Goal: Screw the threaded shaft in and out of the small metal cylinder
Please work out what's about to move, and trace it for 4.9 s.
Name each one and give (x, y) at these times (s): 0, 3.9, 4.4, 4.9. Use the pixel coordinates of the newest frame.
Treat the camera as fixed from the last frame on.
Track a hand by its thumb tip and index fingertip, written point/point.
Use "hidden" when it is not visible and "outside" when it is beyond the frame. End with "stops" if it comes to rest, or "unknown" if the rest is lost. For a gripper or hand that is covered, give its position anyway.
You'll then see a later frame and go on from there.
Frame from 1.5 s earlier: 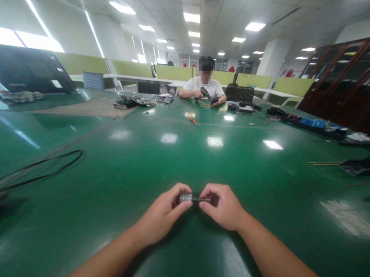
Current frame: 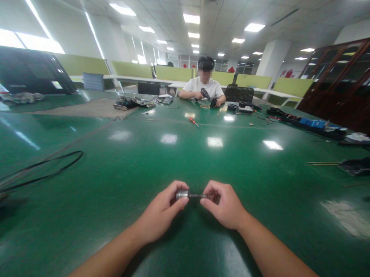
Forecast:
right hand: (203, 202)/(206, 202) (183, 268)/(173, 237) (180, 266)/(172, 235) (195, 193)/(193, 195)

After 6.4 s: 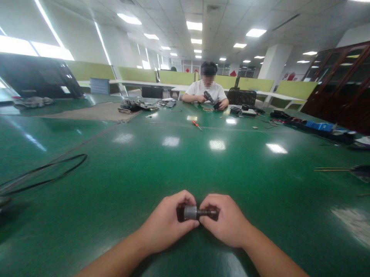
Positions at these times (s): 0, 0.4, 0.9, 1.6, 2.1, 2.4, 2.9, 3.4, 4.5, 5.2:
small metal cylinder with threaded shaft: (196, 213) (195, 212) (197, 211) (197, 211) (196, 212) (196, 211) (196, 210) (195, 209) (194, 206) (193, 204)
left hand: (194, 223)/(195, 213) (196, 221)/(194, 212) (198, 222)/(195, 213) (198, 222)/(195, 212) (199, 221)/(195, 212) (198, 221)/(195, 211) (198, 219)/(194, 210) (197, 218)/(193, 209) (197, 214)/(192, 206) (196, 210)/(191, 203)
right hand: (204, 220)/(202, 219) (202, 219)/(198, 215) (202, 217)/(199, 216) (203, 218)/(201, 218) (202, 218)/(202, 217) (203, 218)/(203, 218) (203, 216)/(204, 217) (204, 215)/(205, 217) (205, 211)/(206, 213) (205, 210)/(207, 210)

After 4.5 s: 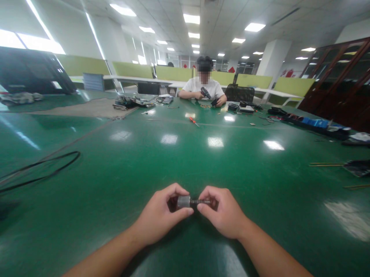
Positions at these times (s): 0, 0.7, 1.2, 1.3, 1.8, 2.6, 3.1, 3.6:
small metal cylinder with threaded shaft: (190, 202) (189, 200) (188, 199) (188, 198) (187, 198) (186, 196) stops
left hand: (192, 209)/(188, 202) (191, 206)/(187, 199) (191, 205)/(186, 197) (191, 205)/(186, 197) (190, 204)/(184, 197) (188, 201)/(183, 193) stops

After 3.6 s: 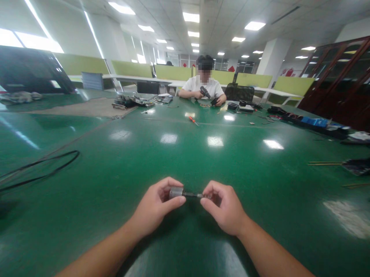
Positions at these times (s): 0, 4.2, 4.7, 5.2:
right hand: (202, 201)/(206, 202) (184, 253)/(174, 236) (183, 254)/(174, 235) (185, 243)/(178, 225)

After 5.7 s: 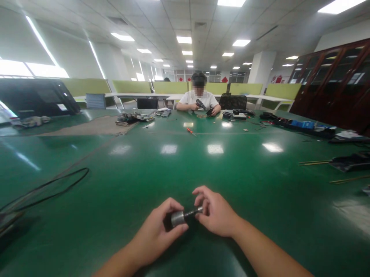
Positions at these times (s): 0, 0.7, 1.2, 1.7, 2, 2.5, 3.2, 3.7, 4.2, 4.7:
left hand: (185, 223)/(183, 215) (188, 223)/(188, 216) stops
right hand: (199, 219)/(193, 196) (196, 227)/(192, 216) (193, 225)/(191, 221) (193, 225)/(194, 225) (194, 225)/(194, 225) (195, 226)/(195, 225) (195, 225)/(195, 225) stops

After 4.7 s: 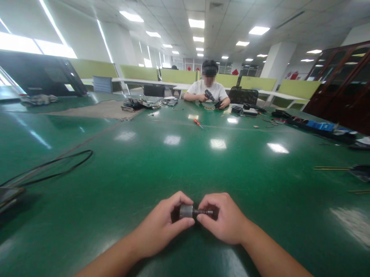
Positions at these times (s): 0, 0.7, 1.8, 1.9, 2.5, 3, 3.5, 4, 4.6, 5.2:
small metal cylinder with threaded shaft: (193, 212) (193, 211) (192, 210) (192, 210) (192, 210) (190, 208) (190, 206) (189, 204) stops
left hand: (193, 220)/(192, 211) (193, 220)/(192, 211) (193, 219)/(191, 209) (193, 218)/(191, 209) (193, 219)/(191, 210) (192, 217)/(189, 208) (191, 213)/(189, 204) (190, 210)/(188, 202) (190, 209)/(187, 202) (186, 206)/(186, 196)
right hand: (201, 219)/(202, 219) (202, 219)/(202, 218) (202, 217)/(202, 216) (202, 217)/(202, 217) (202, 217)/(203, 217) (202, 215)/(204, 216) (204, 213)/(205, 214) (204, 210)/(206, 212) stops

